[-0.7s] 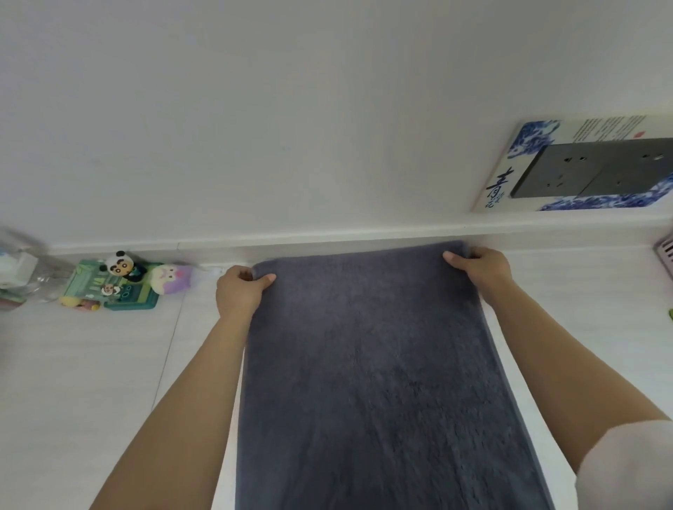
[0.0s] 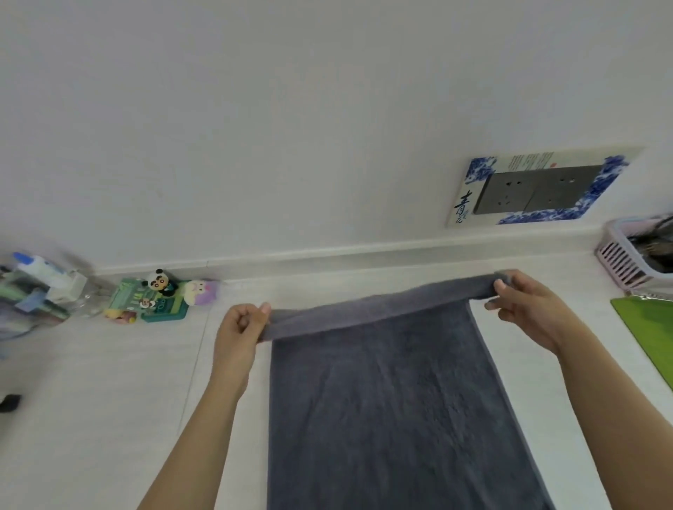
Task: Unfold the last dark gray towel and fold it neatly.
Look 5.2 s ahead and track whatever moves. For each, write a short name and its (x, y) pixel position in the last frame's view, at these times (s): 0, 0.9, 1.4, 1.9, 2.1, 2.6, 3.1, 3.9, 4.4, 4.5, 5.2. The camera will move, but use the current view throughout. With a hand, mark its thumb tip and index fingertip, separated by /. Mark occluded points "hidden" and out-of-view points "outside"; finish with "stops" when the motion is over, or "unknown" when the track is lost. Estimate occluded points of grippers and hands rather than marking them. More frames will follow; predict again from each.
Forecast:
dark gray towel: (387, 426) (393, 446) (393, 453) (388, 461) (383, 464) (374, 388) (373, 359) (373, 364) (384, 364) (383, 370) (412, 359)
left hand: (269, 310)/(263, 322) (280, 396)/(266, 380) (296, 451)/(270, 440) (291, 505)/(278, 505) (265, 479)/(261, 481) (255, 385)/(269, 387) (268, 348)/(273, 340) (306, 334)/(295, 312) (296, 339)/(291, 344) (299, 341)/(297, 335) (446, 315)/(415, 299)
right hand: (495, 282)/(486, 283) (492, 372)/(484, 357) (487, 435)/(522, 420) outside outside/(521, 471) (499, 382)/(488, 383) (476, 349)/(470, 342) (428, 330)/(438, 309) (363, 334)/(364, 315) (364, 335)/(362, 320) (499, 356)/(454, 353)

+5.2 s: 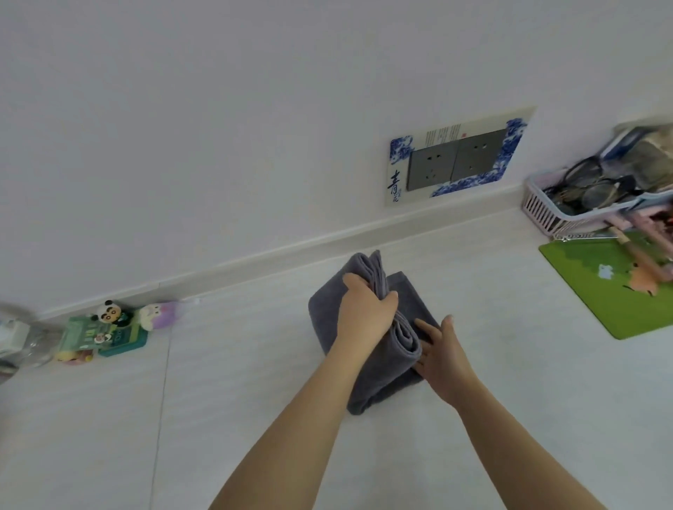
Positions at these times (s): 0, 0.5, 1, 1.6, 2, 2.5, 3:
dark gray towel: (370, 334) (382, 337) (381, 330) (350, 367) (223, 447) outside hidden
left hand: (389, 288)/(362, 279) (394, 300)/(400, 294) (395, 330)/(374, 305) (337, 361)/(295, 357) (178, 456)/(168, 448) unknown
right hand: (445, 315)/(409, 321) (411, 336)/(422, 332) (425, 321)/(432, 321) (367, 339)/(386, 345) (237, 406)/(260, 396) outside unknown

